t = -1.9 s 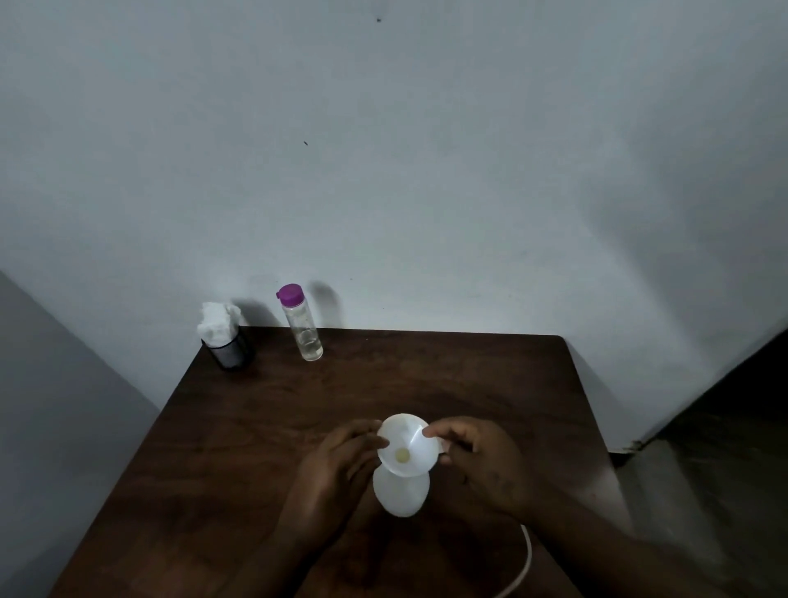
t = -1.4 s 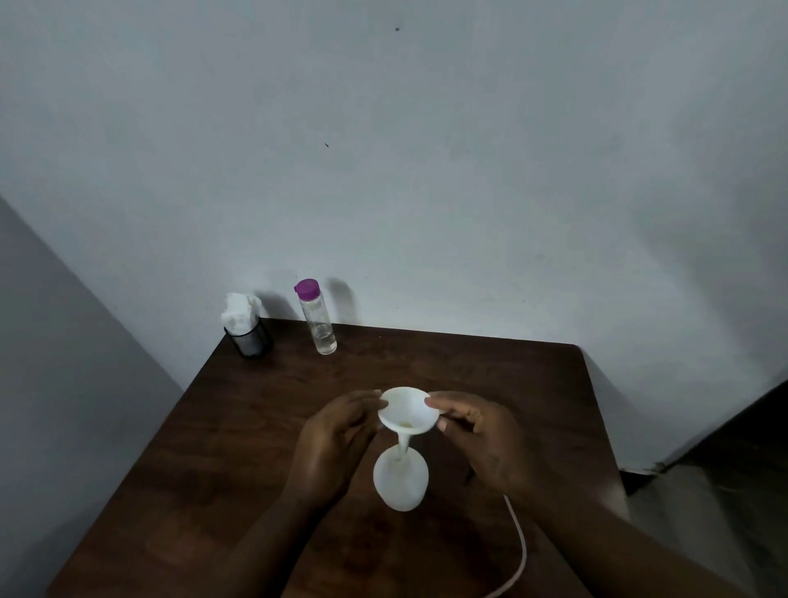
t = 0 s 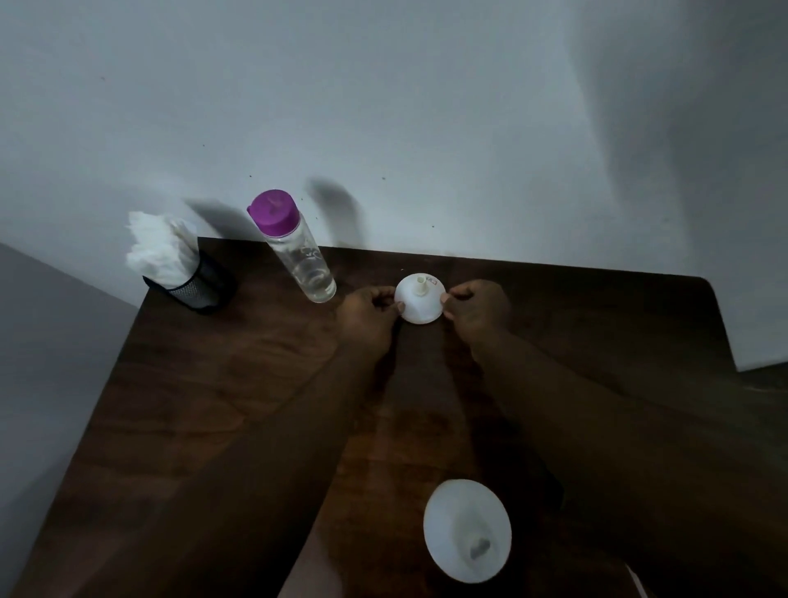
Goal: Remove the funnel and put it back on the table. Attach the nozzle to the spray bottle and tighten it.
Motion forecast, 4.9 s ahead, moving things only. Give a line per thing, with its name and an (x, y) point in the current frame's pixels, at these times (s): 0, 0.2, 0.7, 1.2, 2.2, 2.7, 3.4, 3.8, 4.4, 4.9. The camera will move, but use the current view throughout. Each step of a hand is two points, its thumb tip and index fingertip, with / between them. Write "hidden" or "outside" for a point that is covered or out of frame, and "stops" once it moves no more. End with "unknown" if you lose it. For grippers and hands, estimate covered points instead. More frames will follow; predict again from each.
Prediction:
black spray nozzle with tube: hidden hidden (580, 481) (583, 484) (732, 489) outside outside (616, 478) (505, 555) (479, 524)
left hand: (402, 305)/(397, 294) (401, 302)/(396, 291) (414, 359)/(409, 343) (441, 474)/(446, 466) outside outside outside/(478, 538) outside/(467, 532) (489, 571)/(469, 532) (486, 572)/(470, 530)
right hand: (438, 297)/(444, 300) (437, 297)/(444, 295) (510, 349)/(516, 348) (576, 515)/(586, 451) (715, 508)/(745, 484) (775, 529)/outside (747, 465)/(760, 464) (578, 494)/(614, 452) (485, 571)/(507, 547) (477, 565)/(484, 494)

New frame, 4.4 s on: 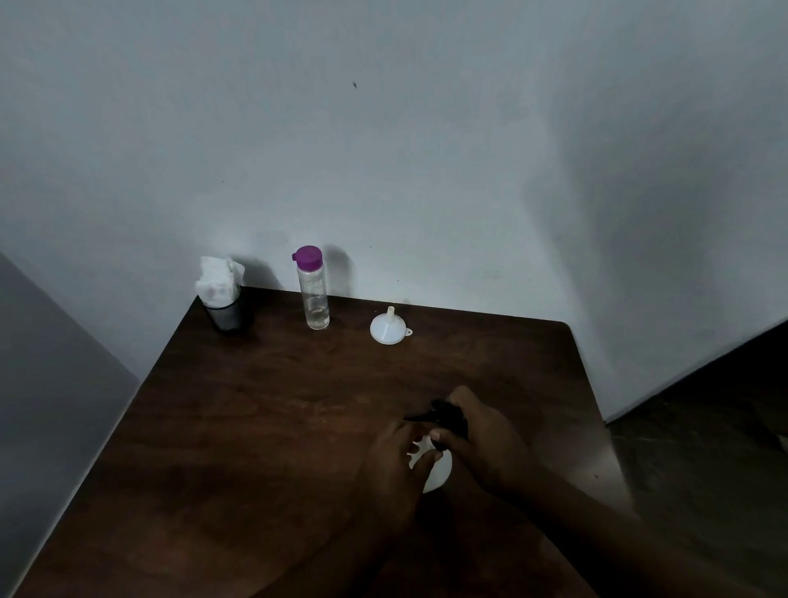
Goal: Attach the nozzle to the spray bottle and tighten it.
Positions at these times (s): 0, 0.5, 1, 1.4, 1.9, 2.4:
black spray nozzle with tube: (443, 418) (430, 426) stops
left hand: (436, 437)/(424, 430) (435, 454)/(425, 435) (439, 444)/(423, 430) (432, 453)/(421, 436) (425, 445)/(424, 446) (434, 439)/(415, 433)
right hand: (433, 429)/(444, 415) (429, 446)/(433, 413) (429, 444)/(432, 427) (428, 449)/(435, 433) (421, 444)/(435, 436) (431, 443)/(433, 428)

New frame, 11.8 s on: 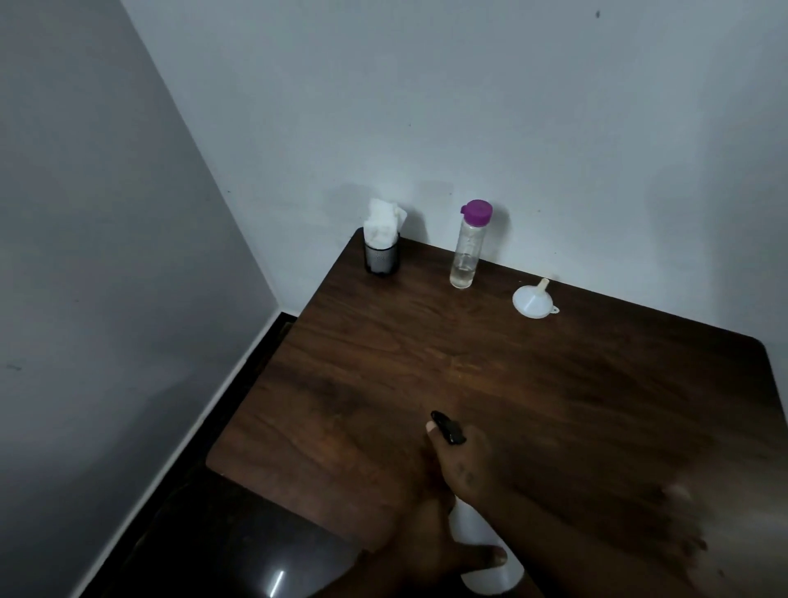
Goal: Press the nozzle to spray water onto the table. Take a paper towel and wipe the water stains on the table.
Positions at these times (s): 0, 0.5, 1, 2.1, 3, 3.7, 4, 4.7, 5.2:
folded white paper towel: hidden hidden hidden hidden hidden hidden (378, 228) (378, 218) (397, 261)

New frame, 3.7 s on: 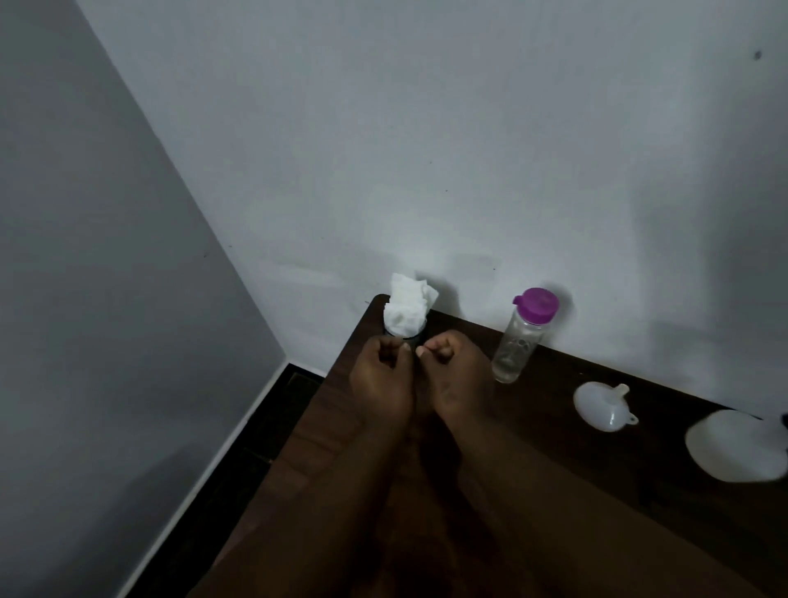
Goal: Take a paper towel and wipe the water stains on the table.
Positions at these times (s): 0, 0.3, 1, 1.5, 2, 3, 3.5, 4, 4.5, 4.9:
folded white paper towel: hidden (403, 318) (405, 310) (431, 379) (441, 426) (500, 419) (436, 400) (481, 425) (574, 447) (537, 456)
left hand: (406, 346)/(403, 345) (392, 323)/(386, 321) (398, 321)/(398, 321) (423, 373)/(415, 350) (408, 408)/(412, 390) (488, 472)/(496, 419) (427, 448)/(424, 416) (489, 481)/(475, 440) (586, 503)/(570, 453) (543, 510)/(533, 463)
right hand: (421, 349)/(426, 352) (411, 332)/(417, 336) (413, 334)/(413, 303) (451, 360)/(453, 352) (473, 433)/(480, 426) (464, 476)/(500, 422) (431, 455)/(440, 437) (484, 494)/(490, 446) (562, 524)/(579, 469) (522, 525)/(536, 481)

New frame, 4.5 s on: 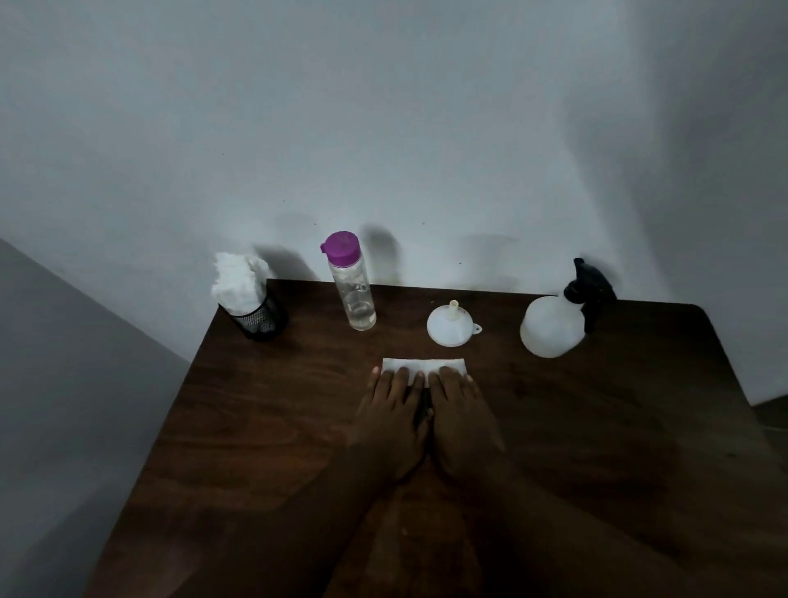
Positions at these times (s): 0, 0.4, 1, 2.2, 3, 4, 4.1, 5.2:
folded white paper towel: (424, 369) (393, 387) (427, 394) (552, 398) (577, 400) (554, 400) (534, 396) (297, 383)
left hand: (430, 413)/(421, 375) (393, 432)/(389, 394) (450, 451)/(428, 408) (556, 448)/(545, 400) (624, 468)/(580, 413) (538, 442)/(543, 398) (518, 438)/(522, 392) (293, 436)/(292, 394)
right hand: (427, 438)/(436, 387) (393, 451)/(402, 409) (450, 437)/(443, 410) (543, 454)/(552, 421) (600, 436)/(592, 414) (540, 440)/(551, 418) (518, 435)/(531, 409) (283, 424)/(303, 386)

